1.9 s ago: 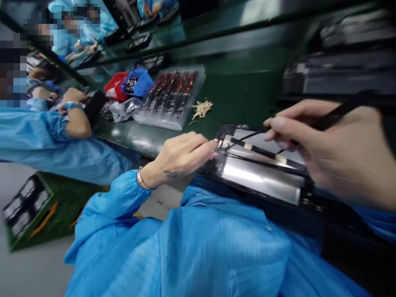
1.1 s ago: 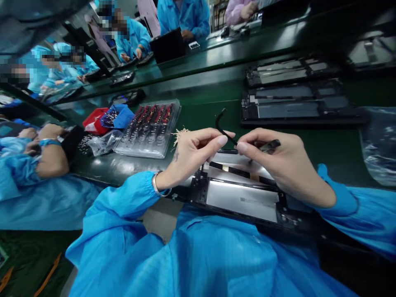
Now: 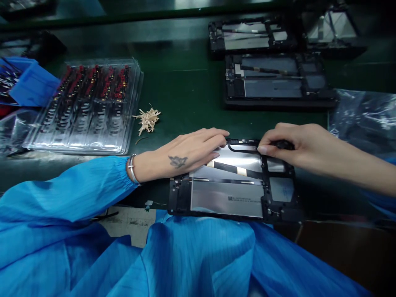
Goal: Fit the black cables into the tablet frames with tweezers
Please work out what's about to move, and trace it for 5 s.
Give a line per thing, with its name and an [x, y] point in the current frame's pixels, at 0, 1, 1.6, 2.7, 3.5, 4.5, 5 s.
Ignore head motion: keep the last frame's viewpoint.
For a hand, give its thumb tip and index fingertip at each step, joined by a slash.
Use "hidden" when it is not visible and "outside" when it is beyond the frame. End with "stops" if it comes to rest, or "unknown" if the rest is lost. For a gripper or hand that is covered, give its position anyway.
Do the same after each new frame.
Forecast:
black tweezers: [283, 145] [284, 143] [279, 145] [252, 237] hidden [376, 168] outside
open black tablet frame: [232, 179] [232, 179] [232, 179] [234, 183] hidden [292, 144] [372, 103]
left hand: [219, 155]/[221, 152] [216, 155]/[224, 151] [218, 155]/[229, 147] [240, 138]/[227, 146] [280, 77]/[266, 100] [241, 101]/[211, 138] [251, 103]/[226, 118]
right hand: [254, 147]/[258, 153] [257, 147]/[259, 150] [257, 147]/[262, 152] [279, 279]/[212, 196] [348, 202]/[380, 172] [325, 139]/[310, 121] [388, 125]/outside

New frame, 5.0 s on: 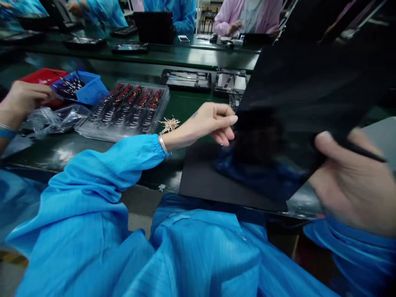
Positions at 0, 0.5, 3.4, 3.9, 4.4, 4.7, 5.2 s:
black tweezers: [359, 150] [258, 183] outside [388, 193] outside outside outside
open black tablet frame: [303, 120] [230, 171] [217, 77] stops
open black tablet frame: [231, 82] [231, 82] hidden [232, 165] [234, 172] stops
left hand: [246, 116]/[231, 124] [201, 131]/[202, 129] unknown
right hand: [313, 131]/[321, 113] [243, 195]/[229, 181] [373, 188]/[373, 184] [363, 182]/[358, 178] [380, 185]/[369, 183] outside outside

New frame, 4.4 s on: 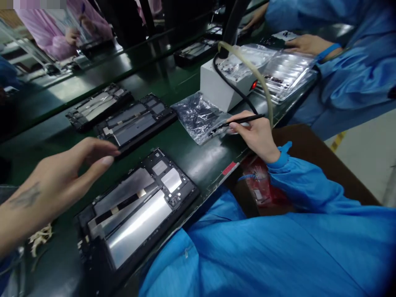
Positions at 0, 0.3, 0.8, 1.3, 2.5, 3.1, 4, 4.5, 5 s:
black tweezers: [240, 121] [358, 138] outside hidden [122, 160] [119, 162] hidden hidden hidden
right hand: [229, 124]/[228, 123] [331, 134]/[322, 130] outside unknown

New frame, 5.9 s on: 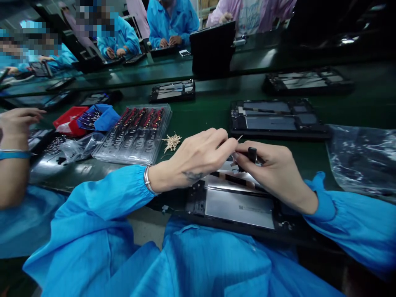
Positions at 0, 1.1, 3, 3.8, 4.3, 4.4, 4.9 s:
black tweezers: [252, 154] [267, 137] hidden [262, 151] [284, 166] stops
thin black flex cable: [236, 148] [234, 134] hidden [227, 132] [248, 167] stops
left hand: [229, 147]/[224, 151] [248, 144]/[234, 156] [184, 195]/[182, 189] [234, 143]/[226, 148] [219, 158]/[216, 162] [223, 162]/[221, 164] [229, 172]/[231, 169]
right hand: [233, 154]/[228, 158] [238, 141]/[234, 131] unknown

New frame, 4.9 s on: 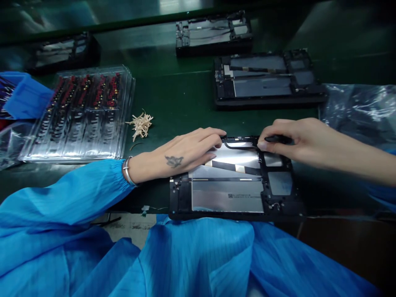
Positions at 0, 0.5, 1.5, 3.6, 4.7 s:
black tweezers: [278, 139] [277, 139] [270, 139] hidden [350, 236]
open black tablet frame: [234, 177] [234, 177] [234, 177] outside [240, 134]
left hand: [216, 157]/[218, 152] [213, 155]/[216, 154] [213, 152]/[227, 145] unknown
right hand: [257, 144]/[256, 146] [257, 144]/[256, 146] [257, 144]/[261, 147] outside [286, 208]/[262, 206]

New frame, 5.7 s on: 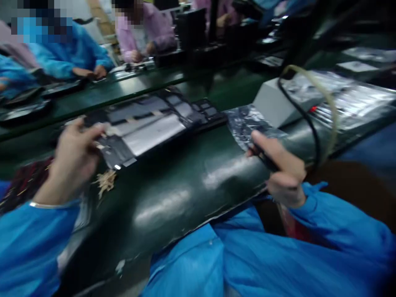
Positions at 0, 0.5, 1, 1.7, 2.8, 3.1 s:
black tweezers: [265, 158] [311, 140] [297, 138] [323, 139] hidden hidden
open black tablet frame: [145, 125] [118, 112] stops
open black tablet frame: [207, 111] [207, 111] [195, 116] [191, 185] [195, 180] [195, 180]
right hand: [278, 176]/[254, 135] [291, 142]/[289, 138] [279, 138]/[278, 135] [306, 137]/[302, 137] unknown

